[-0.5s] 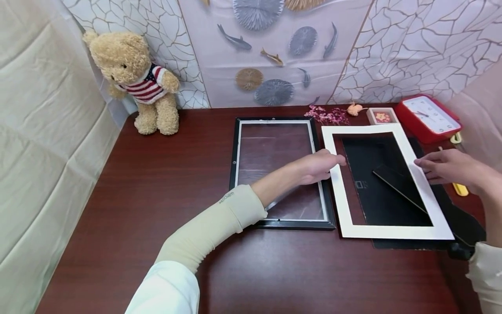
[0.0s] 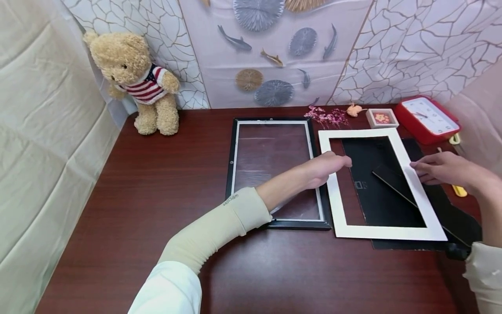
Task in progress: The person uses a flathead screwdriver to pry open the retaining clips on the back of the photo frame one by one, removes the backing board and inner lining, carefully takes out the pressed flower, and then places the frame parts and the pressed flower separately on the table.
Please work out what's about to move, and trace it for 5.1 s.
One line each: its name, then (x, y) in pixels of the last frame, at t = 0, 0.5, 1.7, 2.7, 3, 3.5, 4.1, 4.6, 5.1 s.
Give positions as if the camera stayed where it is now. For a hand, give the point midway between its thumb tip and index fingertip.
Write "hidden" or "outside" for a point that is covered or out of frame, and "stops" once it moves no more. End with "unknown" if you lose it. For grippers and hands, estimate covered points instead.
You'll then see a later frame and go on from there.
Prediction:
left hand: (352, 163) (320, 143) (238, 142) (237, 143) (236, 143) (236, 144) (236, 145) (241, 154) (239, 154)

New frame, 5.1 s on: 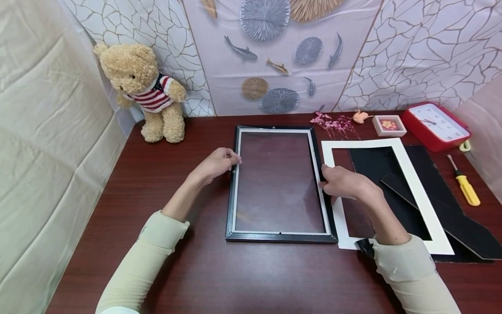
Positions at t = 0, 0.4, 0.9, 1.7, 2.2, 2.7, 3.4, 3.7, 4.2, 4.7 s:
clear plastic sheet: (278, 181) (273, 181) (266, 180) (249, 181) (236, 179) (235, 181) (228, 178) (219, 180) (190, 183) (178, 185)
left hand: (245, 161) (240, 161) (235, 162) (221, 165) (209, 159) (207, 159) (196, 153) (182, 150) (158, 155) (144, 158)
right hand: (324, 175) (324, 175) (324, 178) (297, 175) (283, 179) (281, 179) (275, 176) (266, 176) (238, 178) (222, 179)

